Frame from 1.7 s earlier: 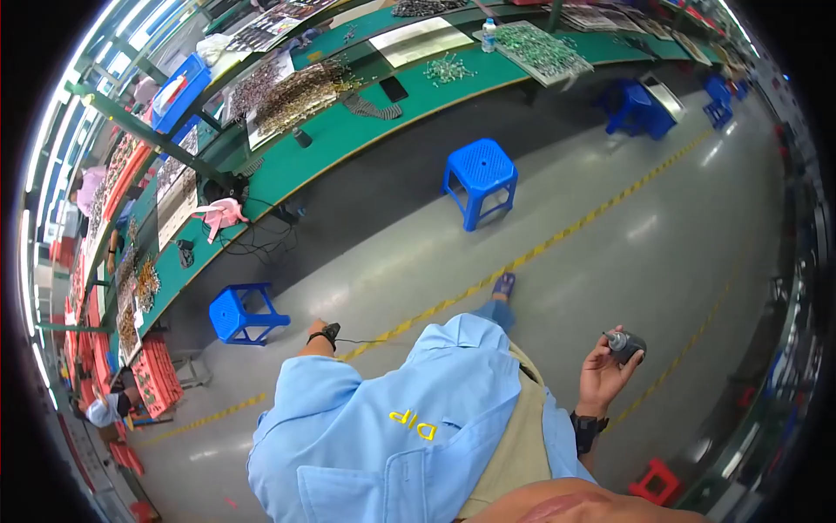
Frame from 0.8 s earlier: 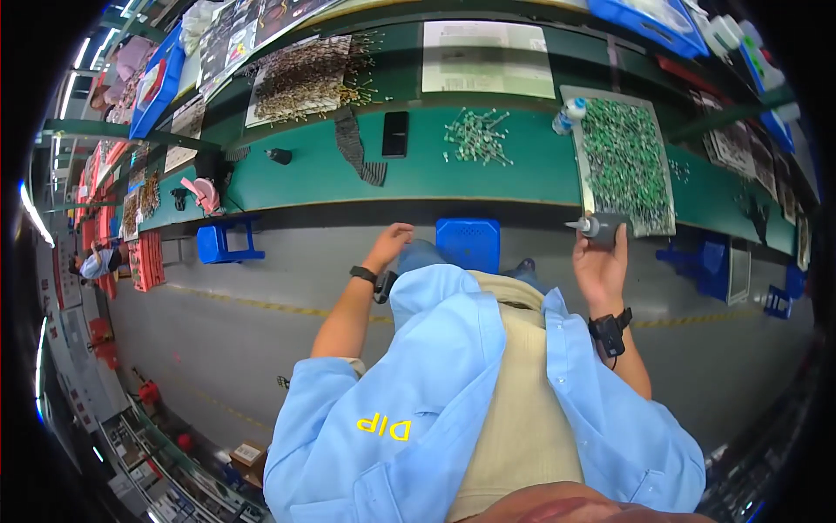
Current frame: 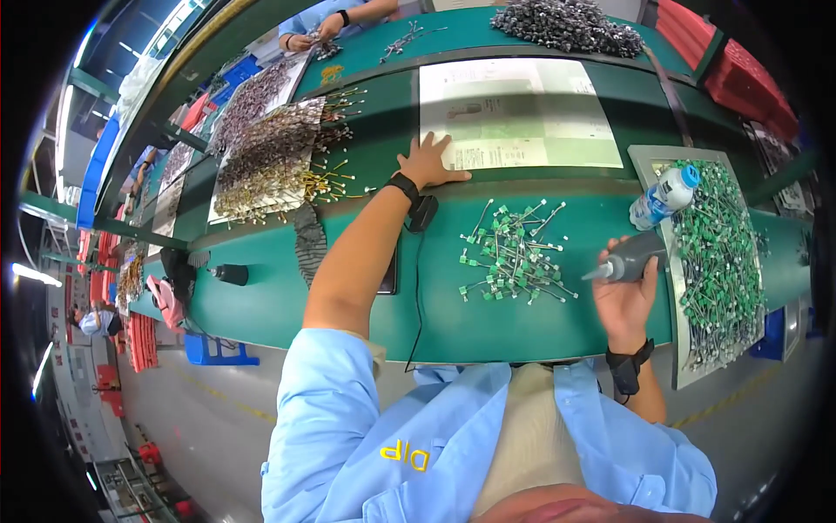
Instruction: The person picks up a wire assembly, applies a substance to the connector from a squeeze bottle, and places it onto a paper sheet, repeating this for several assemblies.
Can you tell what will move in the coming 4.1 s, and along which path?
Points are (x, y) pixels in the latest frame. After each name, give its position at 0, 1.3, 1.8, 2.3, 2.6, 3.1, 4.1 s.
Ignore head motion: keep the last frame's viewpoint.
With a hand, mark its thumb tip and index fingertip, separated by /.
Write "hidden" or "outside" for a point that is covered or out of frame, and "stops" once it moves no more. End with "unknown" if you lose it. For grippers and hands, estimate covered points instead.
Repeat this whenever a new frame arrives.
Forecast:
dark grey squeeze bottle: (632, 258) (633, 275) (631, 271) (628, 271) (628, 271) (630, 237) (587, 191)
white and green printed paper sheet: (515, 112) (519, 114) (522, 111) (529, 109) (511, 110) (504, 130) (484, 151)
left hand: (466, 171)/(443, 130) (443, 159)/(429, 160) (461, 159)/(452, 121) (471, 162)/(510, 139) (463, 156)/(490, 144) (463, 180)/(472, 161) (488, 365)/(490, 359)
right hand: (651, 252)/(623, 233) (651, 275)/(627, 258) (650, 272)/(625, 254) (648, 273)/(622, 256) (647, 272)/(623, 255) (650, 237)/(624, 220) (609, 189)/(584, 176)

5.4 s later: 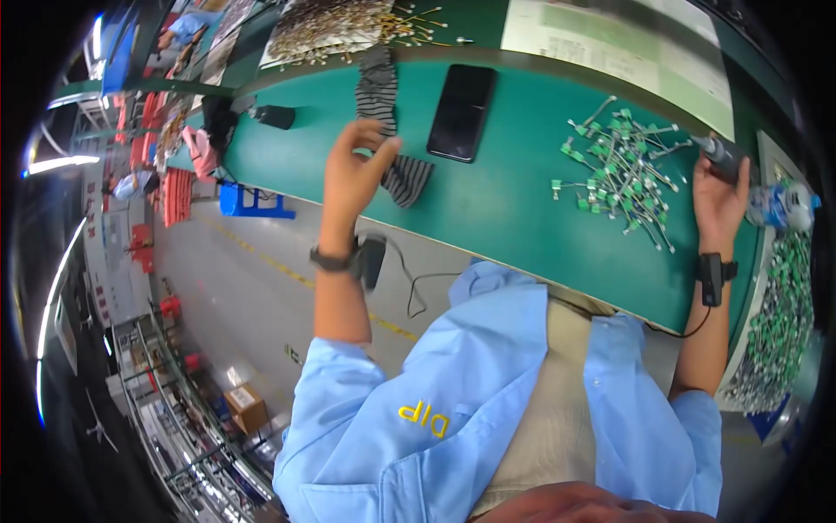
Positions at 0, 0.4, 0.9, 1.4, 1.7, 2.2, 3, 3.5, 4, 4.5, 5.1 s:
dark grey squeeze bottle: (722, 157) (726, 162) (711, 152) (701, 146) (691, 143) (718, 141) (710, 135) (727, 163) (715, 154) stops
grey striped cloth: (381, 120) (378, 132) (626, 145) (614, 154) (599, 184) (369, 136) (378, 131) (385, 127) stops
left hand: (399, 142)/(384, 129) (385, 97)/(373, 97) (630, 146)/(638, 123) (598, 150)/(591, 149) (584, 146)/(579, 143) (338, 138)/(337, 126) (563, 86)/(563, 81) (584, 125)/(599, 95) (489, 113)/(479, 68) (585, 121)/(598, 107) (586, 123)/(588, 111)
right hand: (745, 164)/(727, 140) (744, 169)/(726, 144) (733, 172)/(708, 128) (718, 158)/(703, 117) (727, 185)/(688, 114) (735, 156)/(703, 114) (726, 148)/(699, 114) (746, 174)/(723, 141) (737, 172)/(715, 133) (740, 173)/(708, 132) (728, 180)/(711, 140)

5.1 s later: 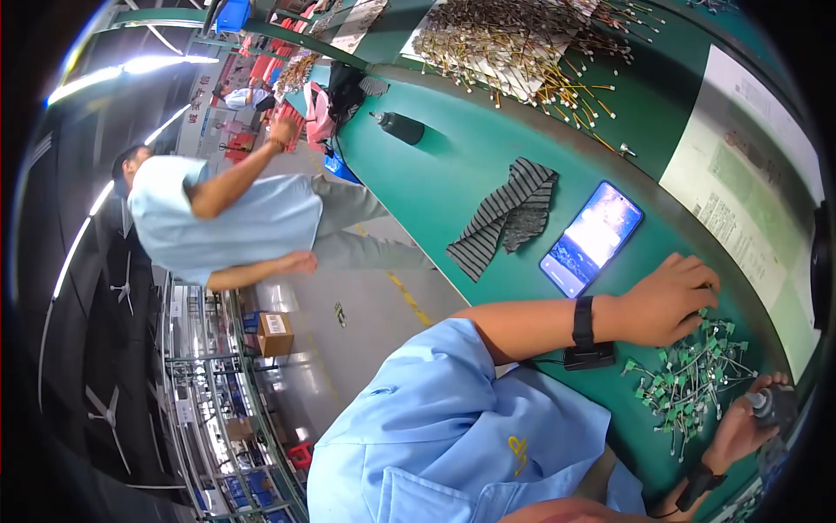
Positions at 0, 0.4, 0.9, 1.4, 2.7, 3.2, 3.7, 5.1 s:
dark grey squeeze bottle: (773, 404) (772, 414) (776, 397) (771, 426) (756, 394) stops
left hand: (696, 322)/(705, 315) (699, 327)/(710, 319) (690, 309)/(705, 295) (706, 313)/(718, 300) (697, 339)/(715, 329) stops
right hand: (764, 434)/(783, 379) (764, 441)/(783, 386) (776, 434)/(788, 377) (769, 444)/(785, 399) (764, 421)/(771, 364) stops

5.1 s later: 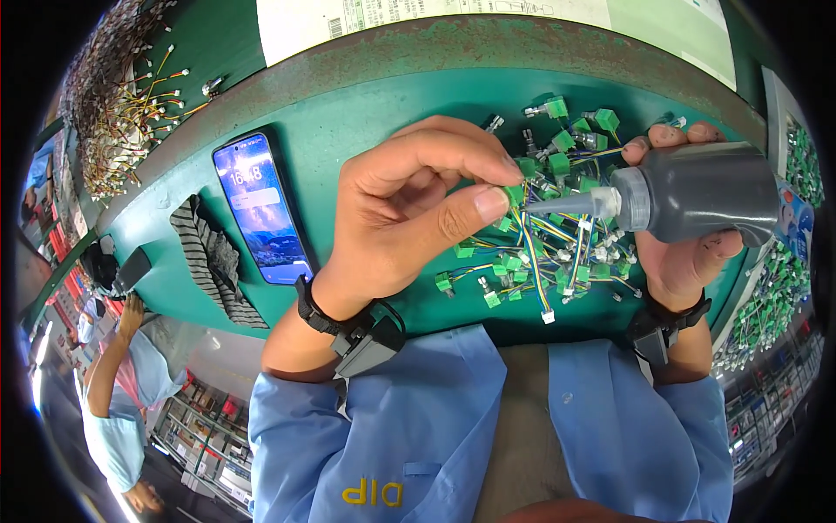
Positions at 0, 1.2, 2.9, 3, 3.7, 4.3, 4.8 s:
dark grey squeeze bottle: (692, 192) (691, 191) (687, 216) (686, 215) (686, 215) (693, 208) (723, 192)
wire assembly with green connector: (529, 246) (526, 244) (537, 275) (536, 275) (530, 274) (532, 278) (287, 56)
left hand: (493, 208)/(507, 171) (492, 209)/(508, 179) (503, 238)/(523, 208) (502, 237)/(523, 207) (501, 234)/(516, 211) (489, 230)/(506, 199) (215, 61)/(224, 37)
right hand: (740, 252)/(678, 112) (737, 248)/(678, 113) (728, 309)/(679, 149) (727, 302)/(677, 145) (725, 279)/(677, 126) (737, 275)/(685, 130) (771, 244)/(731, 130)

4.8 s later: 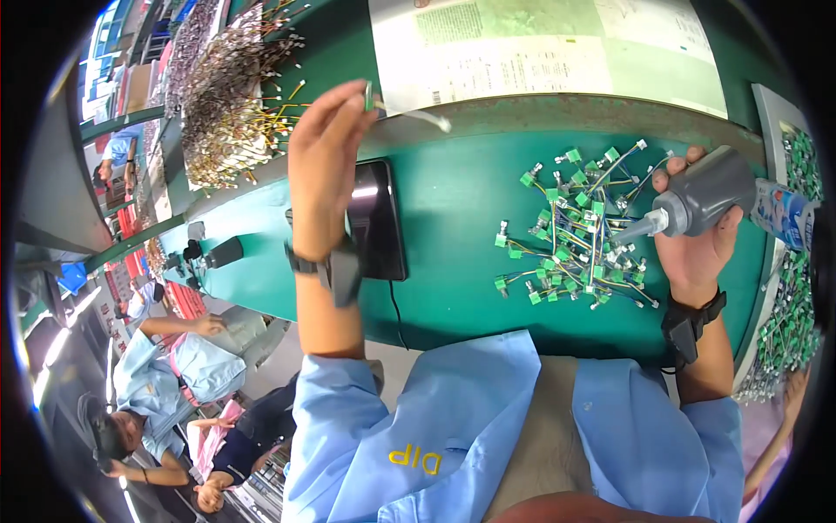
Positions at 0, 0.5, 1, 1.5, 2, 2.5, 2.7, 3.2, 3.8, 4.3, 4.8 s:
dark grey squeeze bottle: (700, 195) (654, 171) (681, 183) (682, 183) (680, 177) (686, 177) (684, 167) (683, 163) (691, 165) (683, 164) (680, 165)
wire assembly with green connector: (402, 111) (413, 108) (425, 104) (438, 100) stops
wire assembly with green connector: hidden hidden hidden hidden hidden (523, 259) (536, 244) (534, 284) (523, 290) (524, 298) (538, 273)
left hand: (355, 105)/(359, 88) (354, 97)/(355, 93) (365, 91)/(367, 81) (401, 137)/(400, 108) (535, 257)/(539, 235) (508, 237)/(515, 220) (508, 250)/(514, 231) (525, 264)/(531, 243) (519, 273)/(527, 254) (522, 277)/(537, 261) (532, 267)/(543, 250)
right hand: (747, 223)/(702, 145) (660, 220)/(647, 176) (702, 193)/(666, 151) (704, 191)/(667, 152) (703, 186)/(663, 149) (707, 179)/(669, 147) (710, 176)/(668, 141) (707, 165)/(667, 138) (715, 164)/(674, 144) (709, 165)/(666, 140) (705, 165)/(663, 140)

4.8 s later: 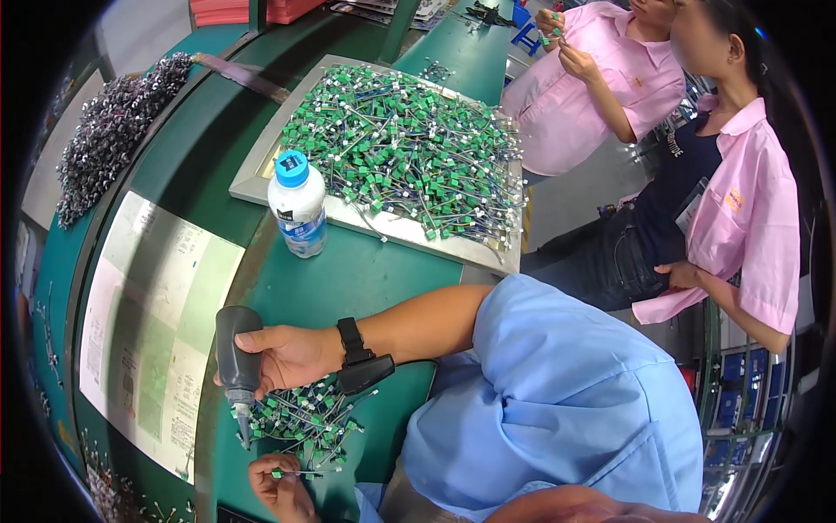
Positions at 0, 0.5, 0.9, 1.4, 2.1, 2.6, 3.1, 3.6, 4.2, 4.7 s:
dark grey squeeze bottle: (239, 354) (238, 353) (239, 353) (239, 354) (240, 356) (239, 350) (261, 356) (253, 389) (260, 388) (261, 387)
wire assembly with green connector: (294, 473) (296, 485) (295, 473) (292, 477) (303, 500) (291, 488) (301, 453) (311, 463) stops
left hand: (287, 476)/(280, 465) (281, 487)/(272, 465) (277, 474)/(265, 452) (275, 481)/(265, 461) (281, 495)/(273, 485) (272, 493)/(265, 478) (281, 460)/(272, 439) (292, 469)/(278, 455) stops

